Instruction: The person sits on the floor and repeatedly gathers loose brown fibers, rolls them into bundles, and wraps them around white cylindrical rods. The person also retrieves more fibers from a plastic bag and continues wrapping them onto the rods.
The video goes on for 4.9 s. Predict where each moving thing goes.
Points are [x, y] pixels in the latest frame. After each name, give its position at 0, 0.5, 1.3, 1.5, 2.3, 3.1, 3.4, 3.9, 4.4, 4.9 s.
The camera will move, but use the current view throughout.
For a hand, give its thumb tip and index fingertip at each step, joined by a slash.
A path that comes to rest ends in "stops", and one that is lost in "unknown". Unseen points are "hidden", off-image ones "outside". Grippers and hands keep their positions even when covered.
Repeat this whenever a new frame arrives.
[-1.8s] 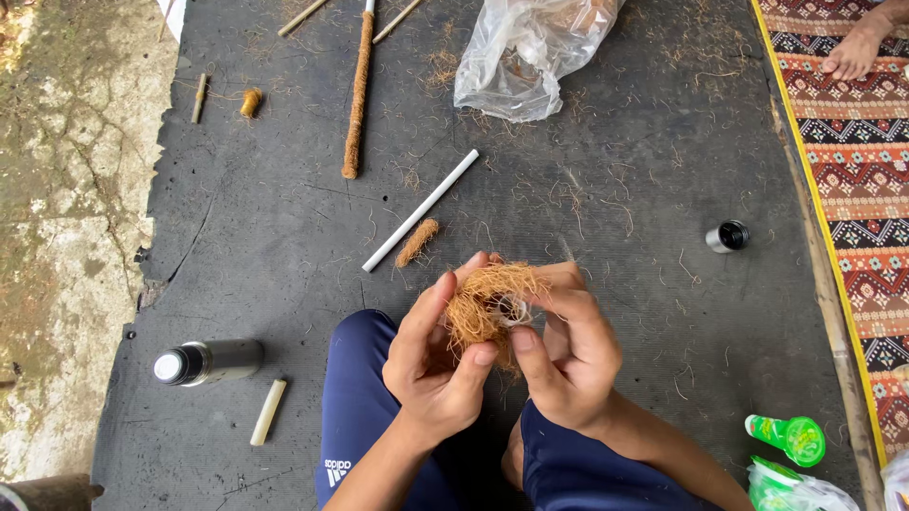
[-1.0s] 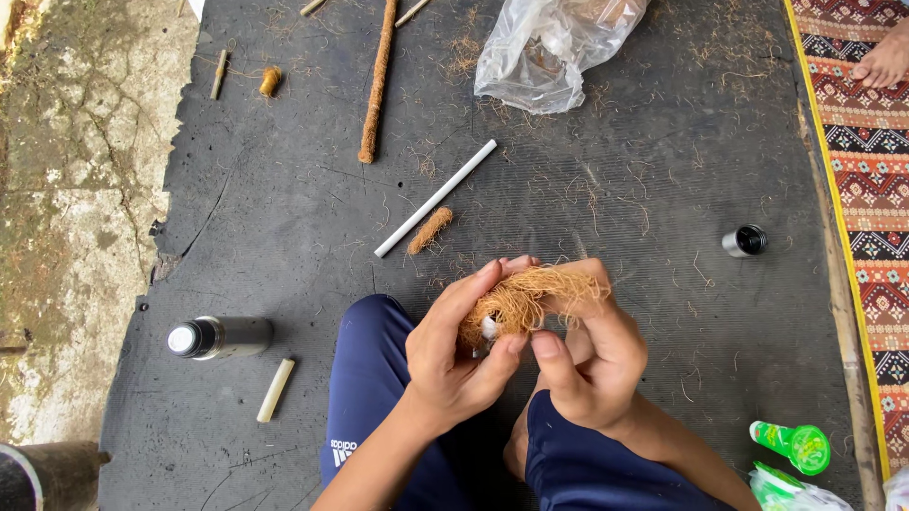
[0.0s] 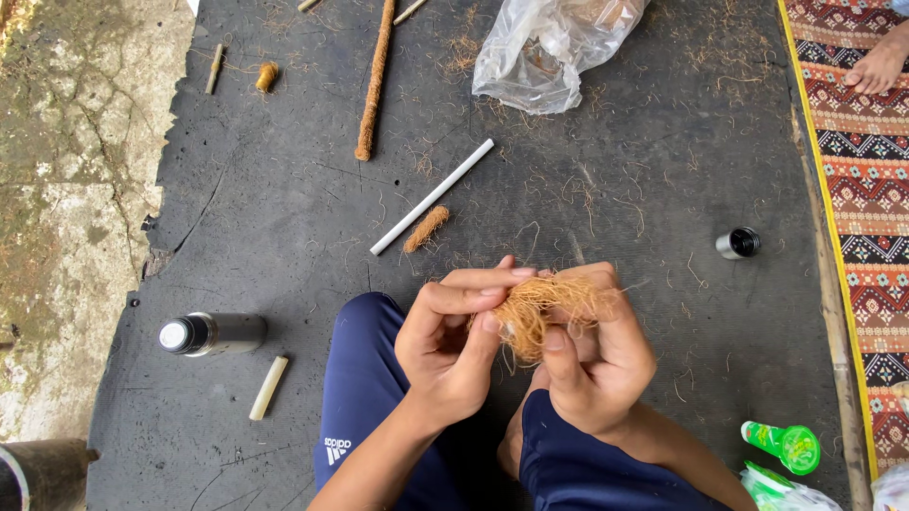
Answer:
white rod with bluish stripe: [506, 328] [528, 353] [514, 342] [509, 346] [502, 337] [508, 346] [511, 348] hidden hidden hidden
bunch of twisted brown fibers: [540, 307] [560, 331] [547, 308] [543, 316] [527, 308] [536, 319] [518, 320] [520, 318] [499, 300] [472, 266]
left hand: [495, 311]/[490, 299] [519, 336]/[515, 327] [504, 332]/[497, 322] [499, 325]/[498, 322] [548, 352]/[491, 307] [537, 339]/[499, 310] [537, 338]/[504, 320] [546, 335]/[495, 307] [537, 326]/[481, 288] [463, 267]/[478, 228]
right hand: [546, 331]/[554, 304] [552, 397]/[578, 332] [546, 351]/[573, 331] [531, 348]/[557, 333] [553, 339]/[541, 328] [538, 316]/[546, 285] [601, 249]/[613, 221] [546, 314]/[531, 276] [503, 328]/[516, 306] [470, 282]/[489, 250]

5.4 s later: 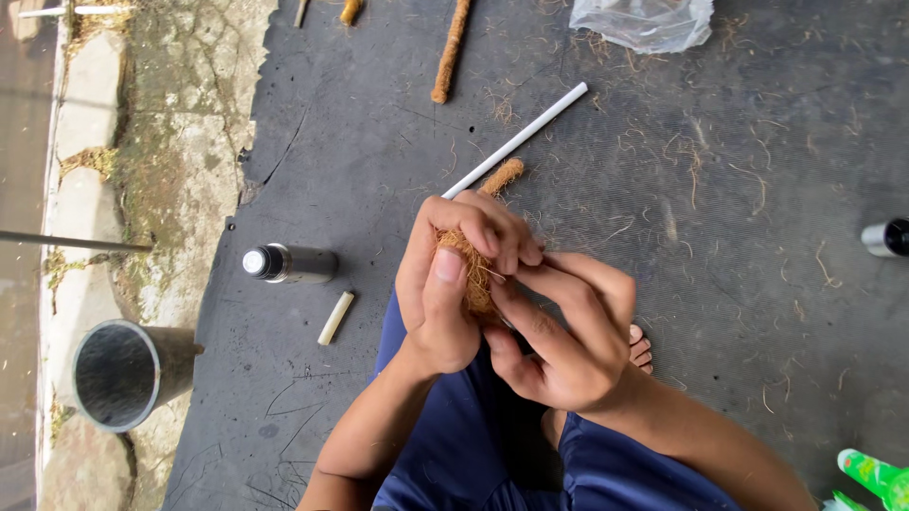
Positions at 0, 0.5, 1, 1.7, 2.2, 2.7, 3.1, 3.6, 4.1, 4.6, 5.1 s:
white rod with bluish stripe: hidden hidden [513, 192] [467, 229] [651, 181] [657, 234] [621, 220] stops
bunch of twisted brown fibers: [469, 270] [429, 258] [375, 203] [400, 199] [432, 195] [503, 239] [461, 213] [516, 224] [616, 170] [548, 210] [570, 236]
small brown fiber roll: [500, 177] [500, 177] [500, 177] [500, 177] [500, 177] [500, 177] [503, 160] [544, 164] hidden hidden hidden
left hand: [449, 253]/[486, 251] [448, 260]/[446, 242] [387, 218]/[414, 214] [405, 206]/[412, 169] [403, 158]/[440, 151] [501, 233]/[509, 250] [448, 197]/[461, 199] [501, 216]/[514, 211] [521, 229]/[526, 217] [545, 216]/[547, 210] [475, 184]/[494, 191]
right hand: [493, 315]/[497, 275] [470, 300]/[493, 287] [548, 305]/[553, 283] [460, 307]/[456, 281] [622, 208]/[628, 188] [646, 260]/[667, 242] [521, 193]/[503, 171] [546, 192]/[529, 193] [618, 166]/[606, 162] [551, 222]/[551, 200] [570, 233]/[551, 229]

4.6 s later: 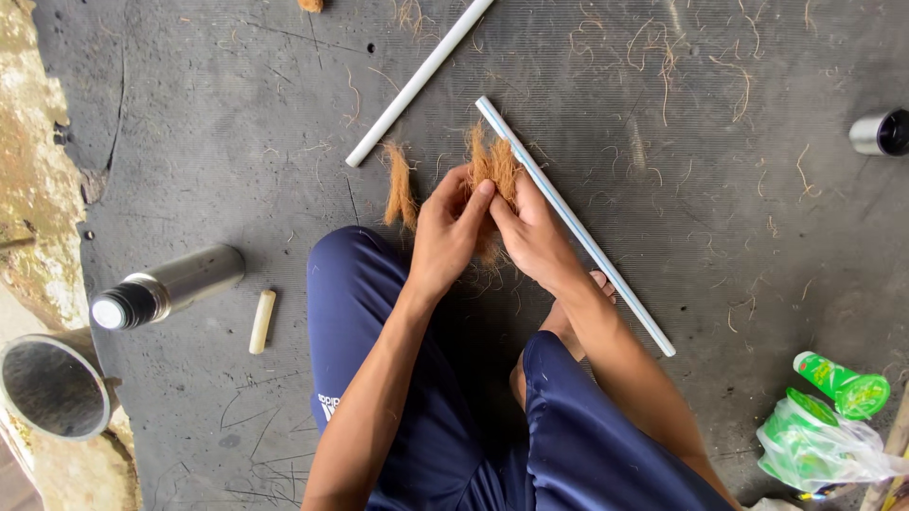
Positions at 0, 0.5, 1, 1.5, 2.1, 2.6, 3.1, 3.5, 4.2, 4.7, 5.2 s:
bunch of twisted brown fibers: [490, 177] [524, 200] [565, 232] [496, 235] [493, 216] [517, 232] [489, 213] [502, 248] [504, 188] [537, 213] [504, 190]
left hand: [486, 191]/[490, 174] [383, 168]/[412, 173] [508, 229]/[543, 186] [493, 224]/[483, 167] [485, 231]/[482, 185] [494, 222]/[477, 173] [484, 218]/[463, 180] [459, 184]/[504, 192] [509, 203]/[531, 197] [436, 174]/[440, 189] [498, 213]/[500, 216]
right hand: [496, 196]/[492, 161] [522, 202]/[499, 190] [539, 218]/[511, 170] [522, 229]/[505, 179] [513, 236]/[495, 195] [510, 229]/[508, 184] [498, 243]/[482, 215] [499, 247]/[488, 226] [517, 241]/[505, 229] [550, 227]/[532, 225] [508, 227]/[508, 224]

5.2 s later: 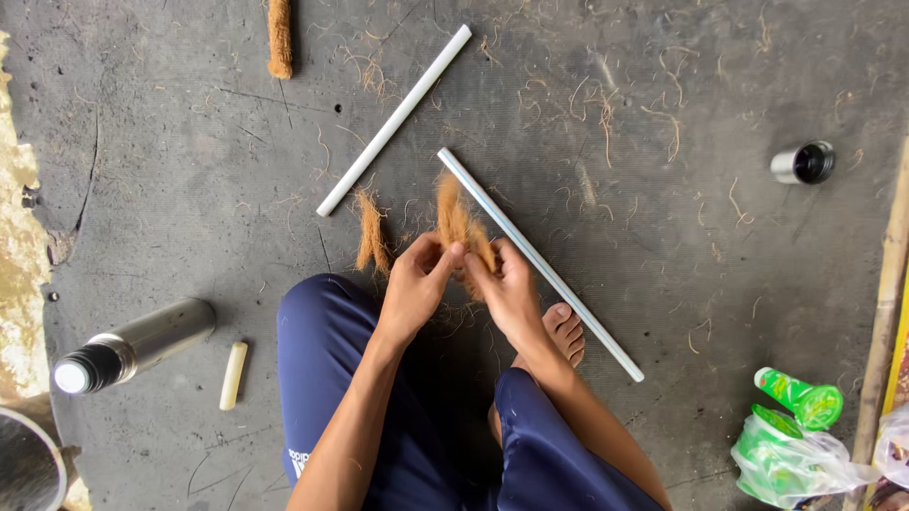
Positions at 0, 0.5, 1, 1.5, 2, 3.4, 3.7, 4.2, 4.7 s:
bunch of twisted brown fibers: [462, 230] [446, 233] [458, 237] [422, 162] [665, 41] [646, 20] stops
left hand: [457, 250]/[460, 253] [465, 254]/[466, 244] [388, 233]/[366, 213] [389, 218]/[369, 200] [496, 31]/outside [491, 63]/[465, 8] [456, 41]/outside [477, 47]/outside [482, 73]/[457, 2]
right hand: [470, 262]/[470, 259] [472, 254]/[465, 236] [462, 240]/[469, 230] [428, 182]/[426, 151] [644, 72]/[676, 35] [519, 10]/outside outside outside outside

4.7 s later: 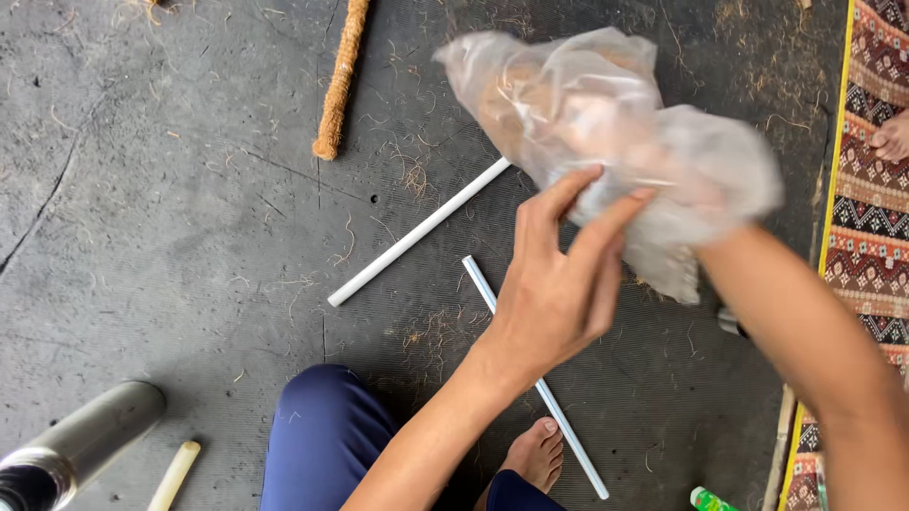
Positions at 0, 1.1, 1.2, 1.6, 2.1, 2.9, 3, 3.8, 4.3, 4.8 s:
clear plastic bag of fibers: [604, 142] [685, 254] [672, 243] [674, 228] [590, 186] [595, 227] [598, 223] [517, 181] [486, 198] [403, 213]
large clump of loose brown fibers: hidden [664, 208] [696, 204] [700, 194] [798, 260] [706, 289] [713, 286] [676, 260] [645, 292] [821, 305]
left hand: [604, 256]/[631, 212] [583, 256]/[587, 183] [561, 236]/[558, 186] [530, 215]/[544, 198] [508, 191]/[463, 125] [574, 244]/[569, 223] [569, 230]/[567, 214] [467, 178]/[463, 157] [451, 200]/[426, 154] [260, 196]/[262, 142]
right hand: [556, 135]/[564, 107] [705, 207]/[672, 167] [752, 229]/[705, 165] [709, 250]/[710, 177] [816, 247]/[821, 200] [672, 284]/[664, 246] [681, 286]/[676, 257] [785, 287]/[786, 277] [688, 320]/[687, 287] outside

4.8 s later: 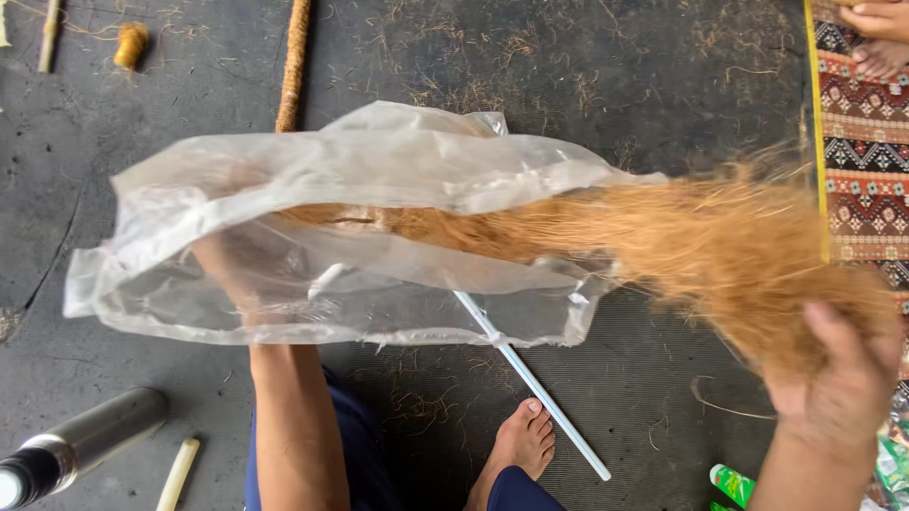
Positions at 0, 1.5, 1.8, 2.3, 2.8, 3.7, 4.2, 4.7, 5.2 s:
clear plastic bag of fibers: [355, 227] [451, 218] [455, 234] [439, 250] [408, 260] [404, 231] [395, 295] [381, 419] [381, 419]
large clump of loose brown fibers: [724, 255] [495, 292] [491, 311] [441, 272] [473, 298] [639, 384] [675, 376] [541, 463] outside
left hand: [198, 212]/[212, 175] [446, 355]/[382, 312] [459, 412]/[435, 419] outside [436, 344]/[424, 316] [374, 225]/[369, 194] [398, 357]/[362, 332] outside/[463, 463] outside
right hand: [809, 308]/[824, 270] [529, 307]/[506, 293] [471, 348]/[458, 300] [449, 287]/[434, 256] [486, 260]/[470, 281] [668, 394]/[644, 351] [723, 400]/[701, 349] outside/[547, 414] outside/[532, 470]

